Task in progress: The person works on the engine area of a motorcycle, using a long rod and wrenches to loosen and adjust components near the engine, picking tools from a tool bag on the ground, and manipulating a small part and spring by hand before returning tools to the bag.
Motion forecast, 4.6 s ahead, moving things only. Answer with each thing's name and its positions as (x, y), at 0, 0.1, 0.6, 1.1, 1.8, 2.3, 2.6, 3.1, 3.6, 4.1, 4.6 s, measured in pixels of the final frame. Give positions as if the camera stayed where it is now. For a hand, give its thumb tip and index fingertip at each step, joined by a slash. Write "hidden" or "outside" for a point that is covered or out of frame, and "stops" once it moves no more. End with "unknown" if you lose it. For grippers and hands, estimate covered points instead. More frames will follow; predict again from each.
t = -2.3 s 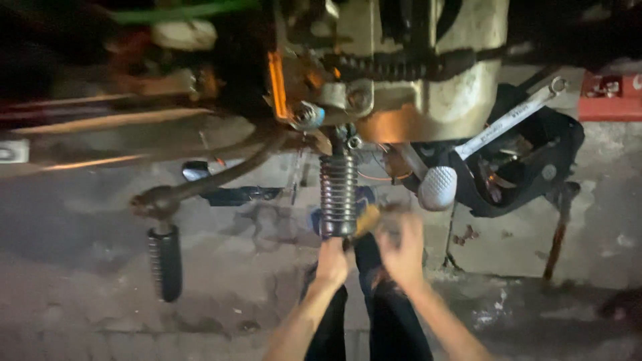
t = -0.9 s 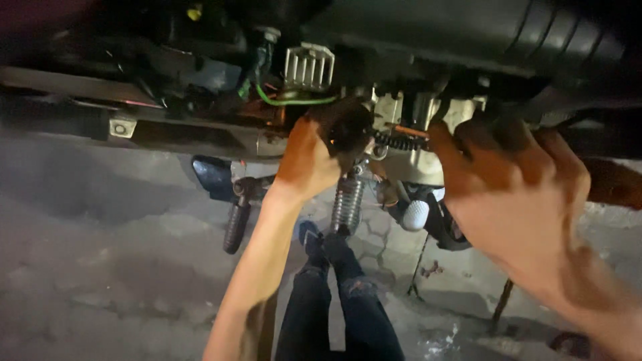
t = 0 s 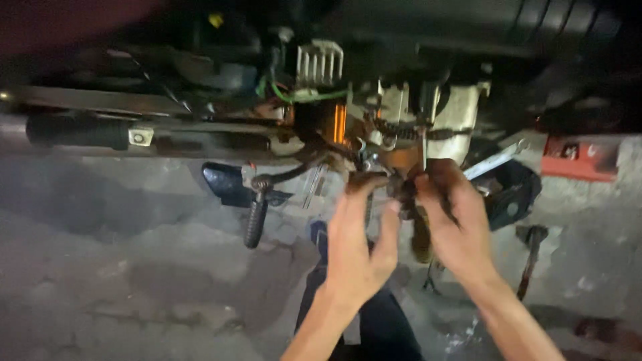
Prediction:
long screwdriver with yellow handle: (422, 206) (408, 205) (383, 250) (411, 233) (425, 194) (411, 209) (402, 237) (412, 216) (421, 202) (430, 202) (465, 204)
left hand: (389, 205)/(381, 176) (403, 231)/(387, 195) (391, 259)/(383, 240) (408, 245)/(403, 235) (406, 218)/(420, 176) (408, 226)/(399, 214) (410, 231)/(404, 213) (415, 216)/(410, 200) (428, 198)/(421, 185) (404, 142)/(386, 114) (381, 137)/(365, 127)
right hand: (418, 185)/(417, 178) (412, 195)/(406, 184) (445, 231)/(437, 218) (453, 238)/(449, 227) (457, 191)/(455, 188) (426, 206)/(425, 182) (419, 228)/(418, 201) (422, 213)/(413, 195) (436, 198)/(421, 176) (432, 209)/(425, 175) (433, 187)/(423, 147)

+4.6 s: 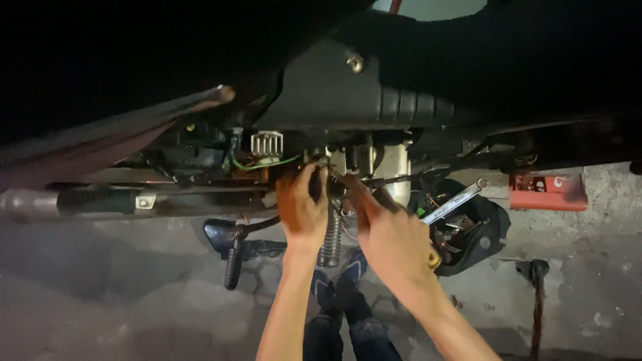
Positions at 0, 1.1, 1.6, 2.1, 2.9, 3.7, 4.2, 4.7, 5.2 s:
long screwdriver with yellow handle: (386, 219) (408, 193) (403, 198) (413, 182) (409, 182) (413, 179) (418, 156) (421, 173) (410, 140)
left hand: (325, 172)/(314, 165) (309, 193)/(323, 159) (318, 187)/(325, 162) (331, 180)/(328, 176) (312, 176)/(320, 161) (325, 168)/(328, 160) (324, 170)/(326, 159) (319, 172)/(319, 153) (304, 152)/(311, 150)
right hand: (361, 207)/(351, 178) (364, 206)/(354, 173) (356, 201)/(350, 172) (371, 199)/(348, 166) (368, 185)/(348, 170) (373, 192)/(349, 166) (355, 188)/(351, 169) (383, 192)/(371, 182) (363, 167)/(352, 154)

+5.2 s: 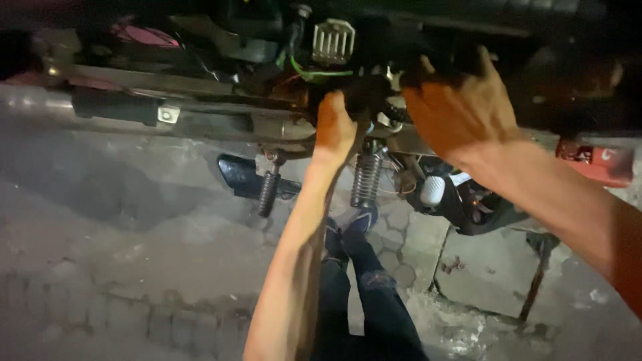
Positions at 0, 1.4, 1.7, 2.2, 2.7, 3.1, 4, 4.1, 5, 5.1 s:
long screwdriver with yellow handle: (492, 90) (495, 62) (505, 98) (502, 61) (506, 80) (504, 81) (505, 66) (500, 64) (521, 134) (454, 152)
black control cable with ribbed boot and metal end: (399, 114) hidden hidden hidden hidden hidden hidden hidden (432, 114) (417, 119)
left hand: (342, 100)/(349, 99) (343, 113)/(335, 96) (354, 122)/(358, 102) (368, 109)/(374, 85) (364, 128)/(358, 108) (366, 129)/(364, 122) (380, 131)/(369, 109) (389, 135)/(372, 111) (372, 125)/(370, 99) (367, 135)/(359, 97)
right hand: (425, 118)/(412, 102) (417, 113)/(385, 91) (403, 125)/(383, 98) (403, 128)/(399, 102) (403, 135)/(392, 109) (411, 121)/(400, 90) (425, 128)/(424, 115) (423, 129)/(415, 110) (452, 132)/(444, 106) (432, 146)/(432, 144)

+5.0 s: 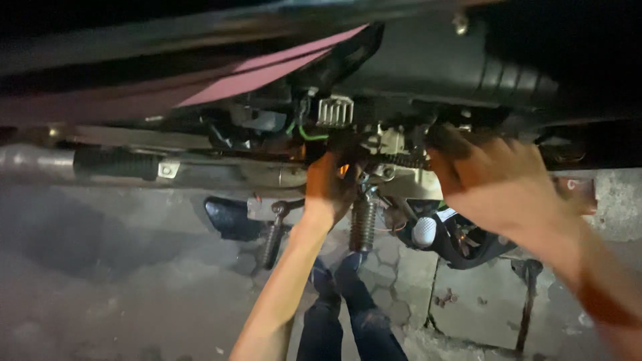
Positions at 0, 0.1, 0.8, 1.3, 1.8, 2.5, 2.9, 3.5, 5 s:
long screwdriver with yellow handle: (492, 170) (434, 187) (415, 202) (417, 201) (415, 196) (423, 214) (418, 256) (441, 288) (459, 315)
black control cable with ribbed boot and metal end: (411, 161) (398, 167) (426, 172) (433, 174) (428, 169) (425, 182) (429, 224) (460, 238) (463, 257)
left hand: (357, 164)/(354, 141) (353, 174)/(344, 140) (347, 217)/(347, 217) (363, 192)/(345, 189) (361, 185)/(351, 167) (364, 182)/(356, 161) (348, 218)/(342, 215) (405, 270)/(388, 271) (393, 276)/(391, 259)
right hand: (431, 170)/(421, 146) (414, 182)/(414, 179) (386, 188)/(398, 164) (385, 179)/(394, 180) (387, 179)/(398, 176) (408, 194)/(413, 188) (402, 245)/(408, 230) (430, 255)/(448, 263) (413, 282)/(416, 276)

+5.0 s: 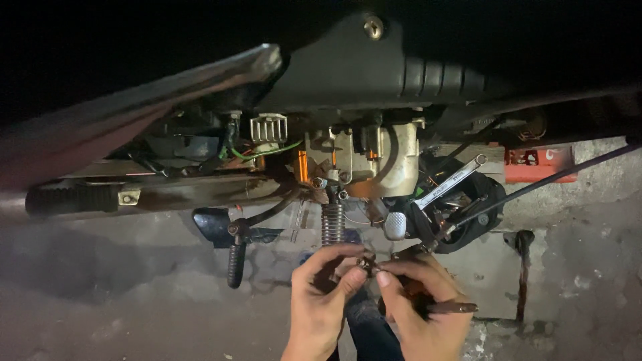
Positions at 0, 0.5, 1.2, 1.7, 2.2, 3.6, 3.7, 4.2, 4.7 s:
long screwdriver with yellow handle: (431, 306) (432, 304) (426, 305) (425, 308) (426, 295) (421, 289) (420, 287) (422, 279) (415, 283)
black control cable with ribbed boot and metal end: (433, 244) (431, 245) (427, 243) (418, 246) (421, 243) (426, 227) (427, 225) (429, 221) (427, 219)
left hand: (363, 271)/(361, 253) (374, 277)/(361, 259) (366, 275)/(364, 255) (361, 269)/(356, 253) (375, 257)/(362, 249) (366, 258)/(360, 242) (361, 255)/(358, 242) (368, 247)/(363, 238) (372, 252)/(365, 239)
right hand: (383, 276)/(386, 269) (395, 276)/(396, 266) (385, 278)/(385, 268) (384, 270)/(390, 262) (390, 261)/(390, 250) (382, 256)/(384, 243) stops

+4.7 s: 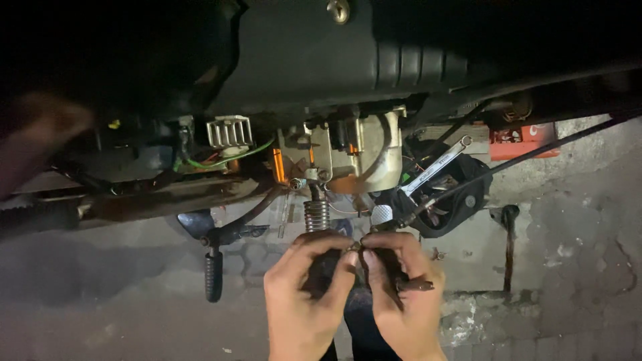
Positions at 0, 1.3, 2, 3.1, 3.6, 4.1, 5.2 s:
long screwdriver with yellow handle: (401, 286) (412, 277) (401, 270) (465, 292) (480, 277) (466, 279) (480, 262)
black control cable with ribbed boot and metal end: (411, 218) (418, 225) (400, 210) (413, 225) (421, 226) (415, 226) (417, 216)
left hand: (353, 257)/(345, 243) (363, 256)/(349, 230) (335, 221)/(332, 216) (383, 229)/(368, 227) (380, 221)/(366, 219) (386, 227)/(382, 224) (383, 215)/(379, 213)
right hand: (369, 255)/(371, 243) (378, 255)/(379, 240) (411, 260)/(404, 220) (417, 272)/(413, 245) (423, 257)/(420, 239) (417, 254)/(405, 244) (428, 246)/(427, 226)

